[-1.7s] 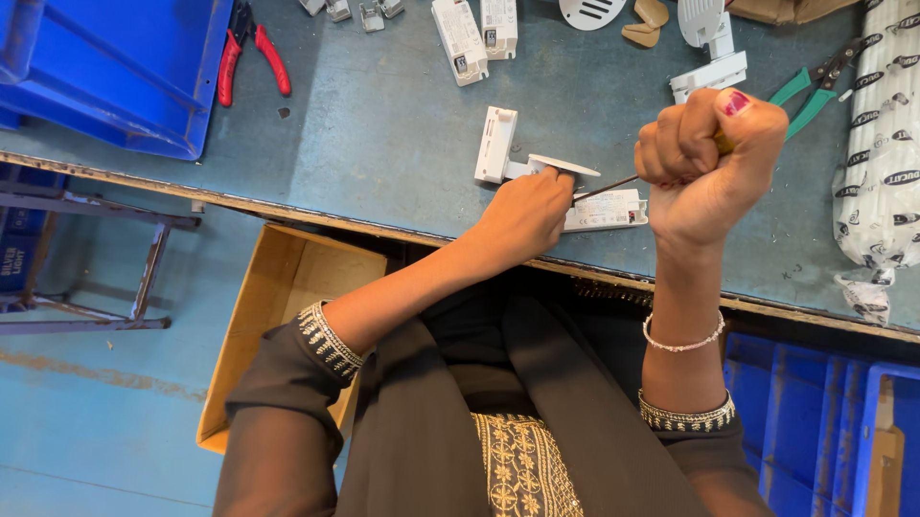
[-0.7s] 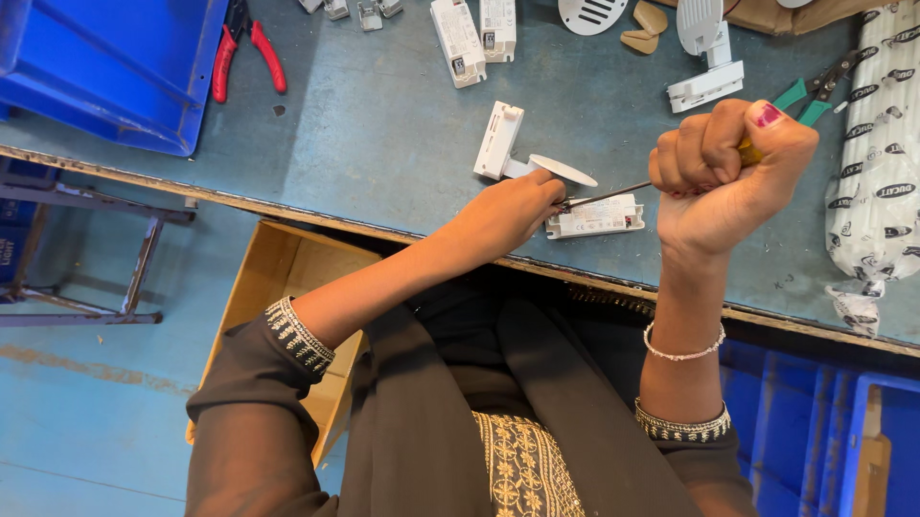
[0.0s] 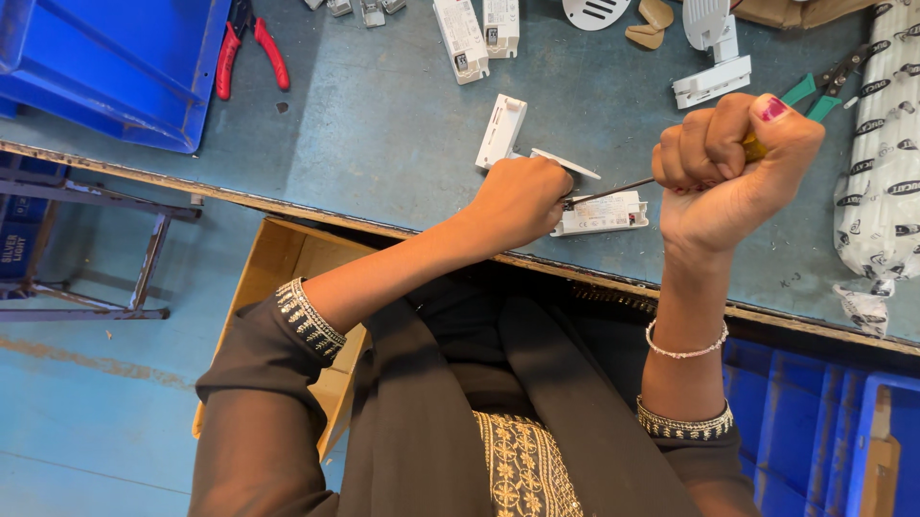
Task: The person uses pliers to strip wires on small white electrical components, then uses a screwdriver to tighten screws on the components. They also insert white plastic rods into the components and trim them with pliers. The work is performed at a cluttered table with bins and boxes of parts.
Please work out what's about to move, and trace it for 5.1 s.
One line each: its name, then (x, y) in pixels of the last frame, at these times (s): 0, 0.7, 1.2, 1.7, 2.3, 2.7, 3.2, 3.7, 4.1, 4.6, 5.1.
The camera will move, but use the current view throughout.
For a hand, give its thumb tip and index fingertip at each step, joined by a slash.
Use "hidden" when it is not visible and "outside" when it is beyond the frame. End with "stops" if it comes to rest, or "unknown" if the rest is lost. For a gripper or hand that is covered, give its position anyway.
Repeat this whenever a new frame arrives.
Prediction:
yellow-handled screwdriver: (667, 175) (663, 180) (630, 190) (629, 188) (655, 172) (659, 175) (666, 172) (668, 173) (662, 202) (648, 195) (638, 181)
right hand: (789, 106)/(736, 180) (781, 113)/(734, 181) (704, 132)/(698, 195) (695, 122)/(689, 185) (757, 96)/(718, 170) (773, 101)/(729, 170) (784, 102)/(737, 167) (787, 99)/(741, 172) (783, 153)/(739, 219) (759, 140)/(734, 203) (739, 110)/(717, 188)

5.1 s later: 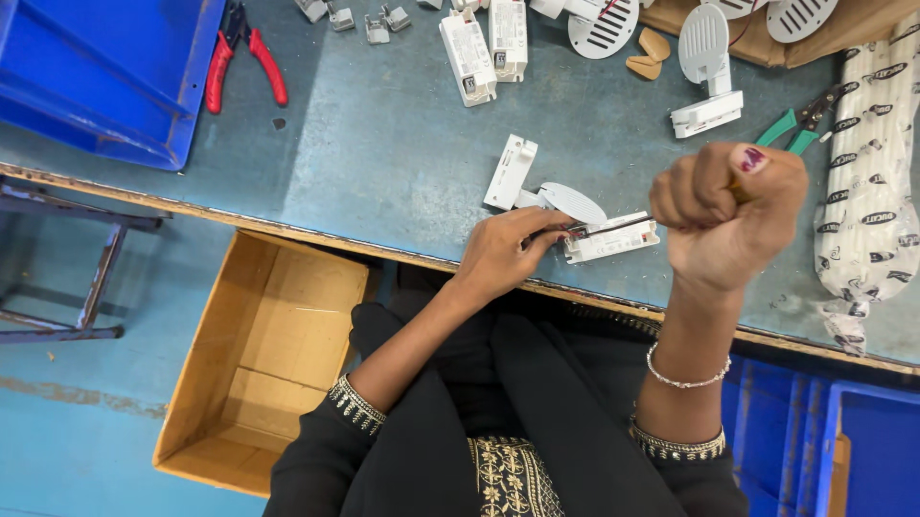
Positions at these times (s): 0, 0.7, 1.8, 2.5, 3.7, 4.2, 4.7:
left hand: (561, 235)/(567, 216) (562, 235)/(570, 224) (561, 234)/(572, 224) (562, 238)/(570, 229) (563, 246)/(566, 242) (563, 244)/(580, 234) (556, 239)/(578, 228)
right hand: (768, 154)/(738, 221) (794, 160)/(751, 227) (791, 145)/(746, 213) (789, 147)/(744, 214) (780, 154)/(738, 221) stops

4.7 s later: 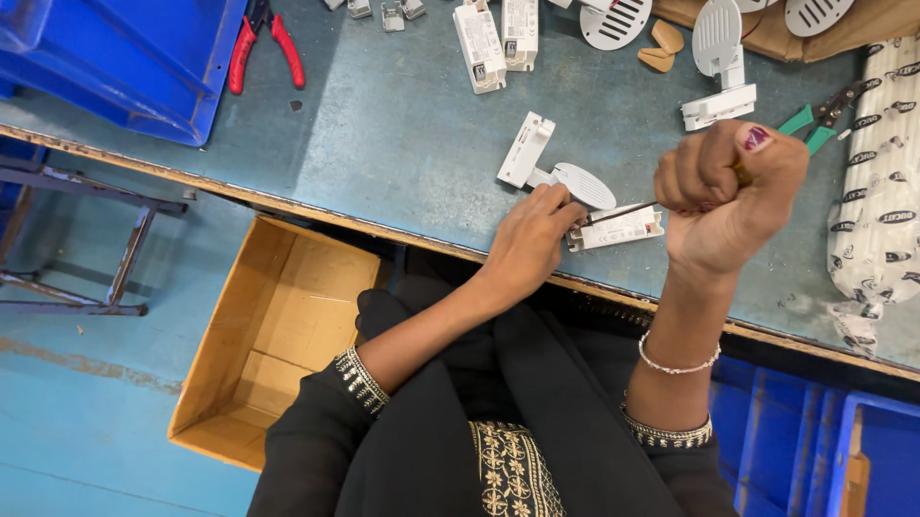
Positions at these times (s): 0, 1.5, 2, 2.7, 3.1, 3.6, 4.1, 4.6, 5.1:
yellow-handled screwdriver: (666, 198) (872, 243) (718, 285) (703, 308) (805, 276) (741, 225) (735, 205) (739, 191) (715, 195)
white rectangular LED driver: (617, 227) (617, 227) (634, 228) (645, 238) stops
white track light fixture with slotted disc: (555, 175) (576, 162) (578, 165) (597, 163) (591, 164) (595, 163) (596, 158) stops
left hand: (557, 226)/(580, 215) (594, 218)/(600, 211) (597, 219)/(610, 189) (603, 204)/(616, 196) (610, 212)/(620, 207) (614, 210)/(620, 205) (599, 217)/(609, 200) (596, 207)/(610, 191) (596, 208)/(611, 190)
right hand: (769, 133)/(733, 205) (863, 195)/(810, 227) (630, 249)/(662, 208) (640, 256)/(678, 228) outside/(858, 301) (917, 208)/(796, 246) (878, 143)/(790, 204) (910, 110)/(821, 171) (852, 122)/(776, 181)

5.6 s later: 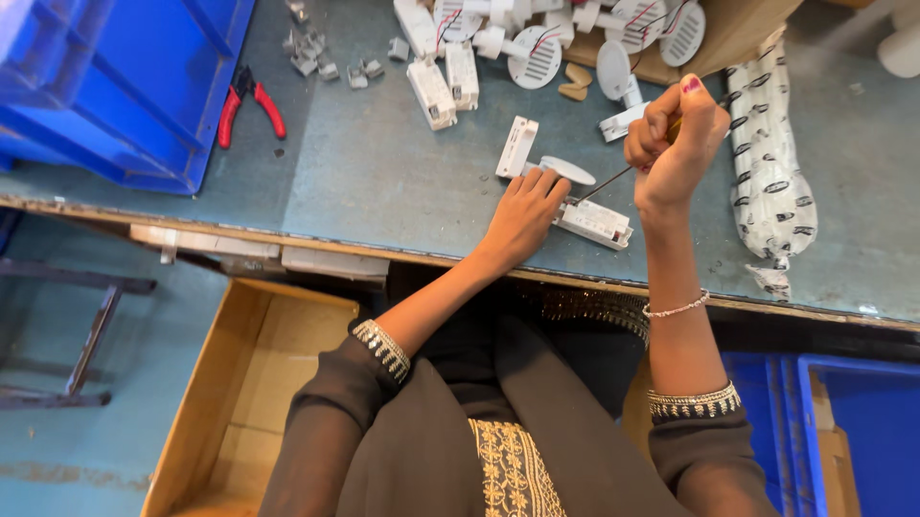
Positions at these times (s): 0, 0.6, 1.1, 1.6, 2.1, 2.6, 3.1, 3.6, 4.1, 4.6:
yellow-handled screwdriver: (632, 167) (640, 165) (632, 166) (660, 172) (667, 238) (635, 222) (652, 214) (642, 194) stops
white rectangular LED driver: (594, 223) (594, 223) (594, 223) (594, 223) (597, 207) (669, 172) (669, 172) hidden hidden hidden
white track light fixture with slotted disc: (542, 164) (538, 168) (537, 174) (533, 160) (530, 149) (494, 164) stops
left hand: (549, 207)/(563, 189) (541, 207)/(557, 192) (539, 210)/(554, 194) (536, 197)/(549, 177) (525, 172)/(529, 160) outside outside (356, 6)/outside outside outside
right hand: (699, 85)/(669, 136) (713, 98)/(675, 152) (698, 102)/(663, 162) (758, 110)/(712, 164) (601, 226)/(617, 194) (563, 218)/(573, 205) (600, 201)/(604, 196) outside outside outside

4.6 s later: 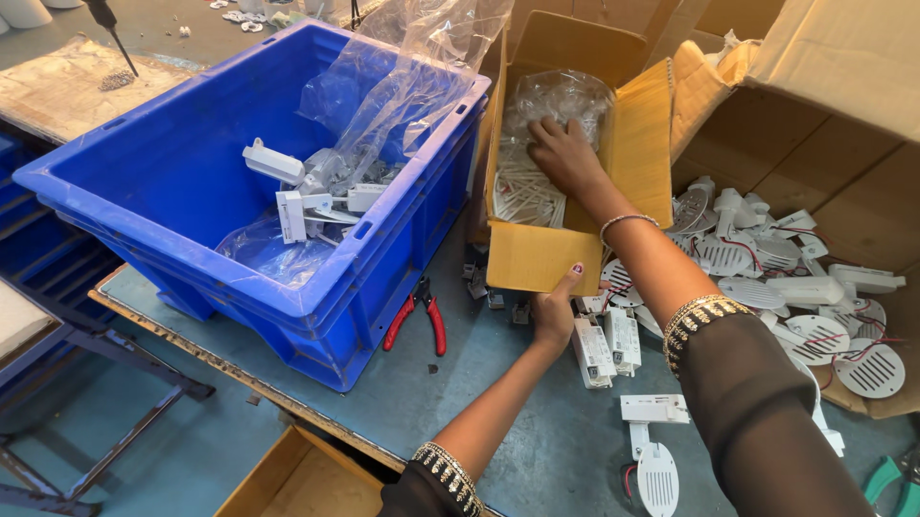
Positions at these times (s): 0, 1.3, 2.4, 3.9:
small open cardboard box: (572, 165) (580, 178) (572, 199) (544, 182)
crumpled clear plastic bag: (558, 108) (555, 148) stops
bunch of white plastic rods: hidden (520, 190) (522, 183) (609, 160)
left hand: (576, 266)/(583, 265) (579, 270)/(588, 269) (581, 265)/(590, 274) (546, 230)/(565, 251)
right hand: (547, 154)/(542, 153) (523, 201)/(528, 182) (525, 199)/(533, 189) (631, 173)/(640, 176)

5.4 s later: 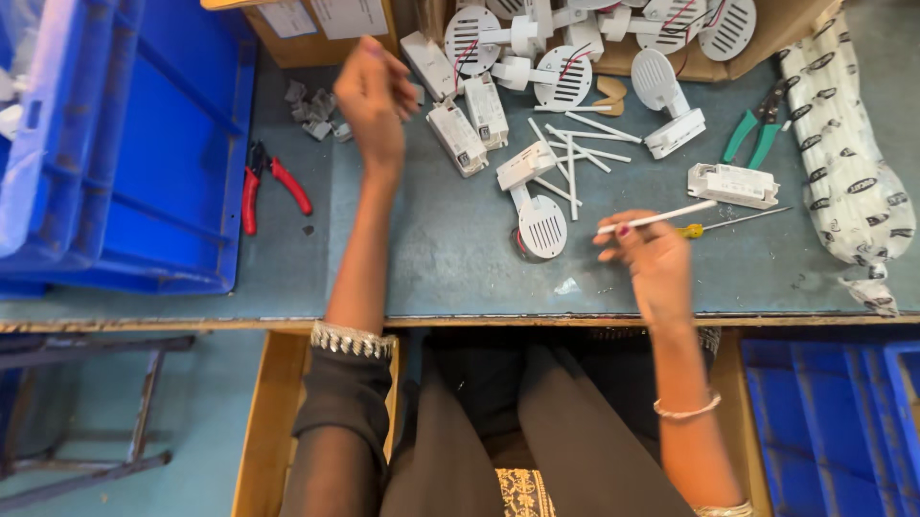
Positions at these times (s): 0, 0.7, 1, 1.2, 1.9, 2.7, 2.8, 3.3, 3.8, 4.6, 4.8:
white track light fixture with slotted disc: (535, 205) (537, 184) (564, 249) (536, 224) (503, 245) (507, 257) (507, 259) (485, 259) (473, 248) (463, 246) (462, 247)
single white plastic rod: (657, 218) (623, 232) (649, 213) (671, 227) (590, 200) (571, 227) (566, 233) (537, 243) (616, 246) (595, 251) (594, 243)
left hand: (366, 48)/(399, 75) (532, 226)/(547, 227) (563, 219)/(572, 213) (520, 209)/(521, 200) (533, 224)/(531, 218) (523, 249)/(528, 241) (524, 252)/(526, 241) (526, 271)/(532, 263) (525, 258)/(527, 249) stops
right hand: (622, 225)/(613, 220) (598, 258)/(587, 254) (605, 237)/(593, 228) (628, 235)/(620, 228) (560, 220)/(550, 213) (546, 254)/(544, 243) (545, 253)/(546, 244) (552, 273)/(549, 260) (579, 250)/(570, 237) (554, 257)/(547, 243) (552, 251)/(546, 243)

